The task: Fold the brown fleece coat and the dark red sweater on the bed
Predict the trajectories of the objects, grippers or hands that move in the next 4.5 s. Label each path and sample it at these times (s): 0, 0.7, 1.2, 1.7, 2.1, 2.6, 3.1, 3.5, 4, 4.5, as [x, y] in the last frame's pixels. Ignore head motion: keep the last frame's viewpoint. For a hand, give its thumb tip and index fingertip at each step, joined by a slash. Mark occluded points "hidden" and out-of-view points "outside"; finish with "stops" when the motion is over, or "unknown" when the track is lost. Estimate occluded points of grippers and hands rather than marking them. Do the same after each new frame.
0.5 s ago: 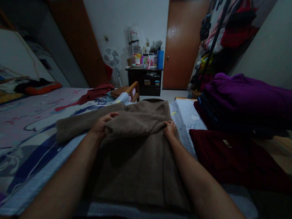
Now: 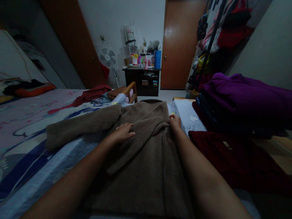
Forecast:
brown fleece coat: [139, 146] [142, 140] [141, 135] [141, 134] [140, 134] [140, 134] [139, 138] [138, 142] stops
left hand: [134, 133]/[133, 126] [141, 117]/[141, 112] [157, 130]/[162, 123] [157, 125]/[158, 127] [156, 129]/[159, 127] [129, 135]/[127, 129] [116, 151]/[105, 139] [117, 146]/[118, 134] [114, 137]/[111, 131] [109, 135]/[114, 134]
right hand: [170, 119]/[167, 117] [166, 119]/[164, 118] [165, 111]/[168, 111] [167, 110]/[169, 110] [159, 111]/[159, 109] [161, 112]/[159, 112] [163, 114]/[162, 112] [161, 127]/[168, 119] [166, 128]/[164, 122] [165, 128]/[163, 122]

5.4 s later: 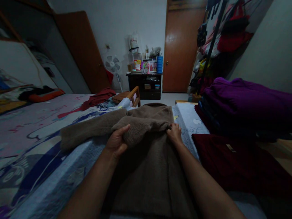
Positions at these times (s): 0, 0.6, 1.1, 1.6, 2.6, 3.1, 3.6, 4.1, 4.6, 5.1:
brown fleece coat: [141, 147] [142, 146] [141, 146] [140, 147] [138, 147] [139, 148] [140, 150] [142, 149] [142, 148] [144, 141]
left hand: [130, 125]/[133, 121] [121, 134]/[126, 129] [133, 151]/[138, 141] [164, 187]/[169, 165] [147, 144]/[145, 145] [159, 154]/[163, 153] [168, 158]/[172, 159] [168, 168]/[158, 145] [178, 169]/[182, 163] [162, 120]/[161, 115]

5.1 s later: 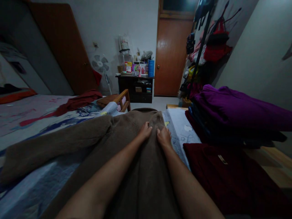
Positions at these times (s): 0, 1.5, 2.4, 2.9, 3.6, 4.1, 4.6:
brown fleece coat: [130, 154] [132, 148] [131, 147] [126, 154] [126, 156] [126, 156] [124, 162]
left hand: [151, 128]/[151, 123] [159, 124]/[159, 120] [159, 124]/[158, 120] [157, 149]/[154, 138] [166, 168]/[164, 150] [167, 168]/[164, 151] [169, 187]/[166, 165]
right hand: [158, 129]/[161, 127] [160, 130]/[161, 126] [160, 131]/[161, 127] [157, 133]/[159, 127] [162, 126]/[162, 128] [163, 127]/[161, 129] [163, 144]/[167, 136]

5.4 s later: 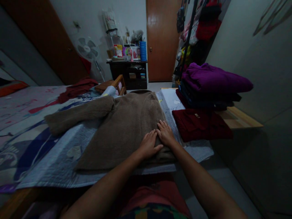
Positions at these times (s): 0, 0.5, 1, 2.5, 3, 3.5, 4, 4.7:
left hand: [162, 146]/[159, 133] [162, 164]/[163, 156] [161, 158]/[160, 158] [149, 123]/[151, 119] [146, 120]/[147, 116] [147, 120]/[148, 116] [150, 131]/[153, 126] [164, 150]/[165, 141]
right hand: [157, 130]/[157, 124] [162, 144]/[157, 138] [169, 151]/[158, 142] [169, 124]/[168, 121] [153, 151]/[155, 140] [159, 143]/[153, 142] [152, 159]/[151, 148] [165, 132]/[161, 126]

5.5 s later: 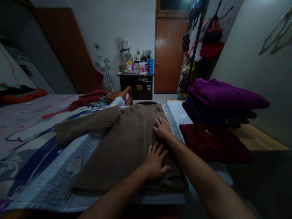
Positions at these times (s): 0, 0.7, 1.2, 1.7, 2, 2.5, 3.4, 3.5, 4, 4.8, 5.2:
brown fleece coat: [134, 140] [133, 140] [134, 141] [133, 142] [133, 141] [137, 141] [137, 142] [137, 142] [137, 143] [148, 143] [148, 143]
left hand: [171, 168]/[168, 150] [172, 169]/[169, 151] [144, 149]/[146, 144] [104, 128]/[95, 124] [104, 123]/[94, 118] [138, 130]/[136, 119] [107, 155]/[105, 146] [107, 155]/[102, 145] [99, 159]/[103, 151] [131, 179]/[135, 162] [128, 153]/[127, 141]
right hand: [154, 128]/[156, 120] [154, 131]/[157, 123] [154, 131]/[157, 123] [155, 131]/[157, 124] [155, 131]/[154, 125] [155, 132]/[154, 125] [157, 130]/[157, 126] [157, 127]/[158, 123] [158, 126]/[159, 122] [178, 117]/[181, 113] [176, 116]/[181, 106]

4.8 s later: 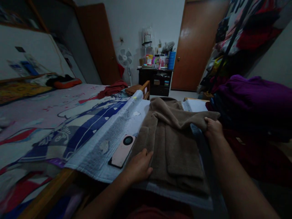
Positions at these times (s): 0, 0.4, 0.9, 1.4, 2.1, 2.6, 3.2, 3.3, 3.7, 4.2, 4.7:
left hand: [150, 169]/[154, 154] [147, 144]/[147, 133] [156, 151]/[152, 139] [155, 150]/[152, 139] [154, 150]/[152, 140] [158, 170]/[156, 151] [143, 175]/[152, 159] [144, 171]/[151, 161] [146, 160]/[150, 157] [149, 174]/[157, 166] [147, 164]/[153, 158]
right hand: [203, 117]/[207, 114] [202, 116]/[209, 106] [165, 141]/[159, 129] [185, 144]/[188, 135] [159, 156]/[164, 140] [187, 155]/[188, 158] [165, 153]/[159, 140] [164, 154]/[158, 139] [161, 155]/[158, 140] [161, 155]/[158, 142] [158, 149]/[152, 141]

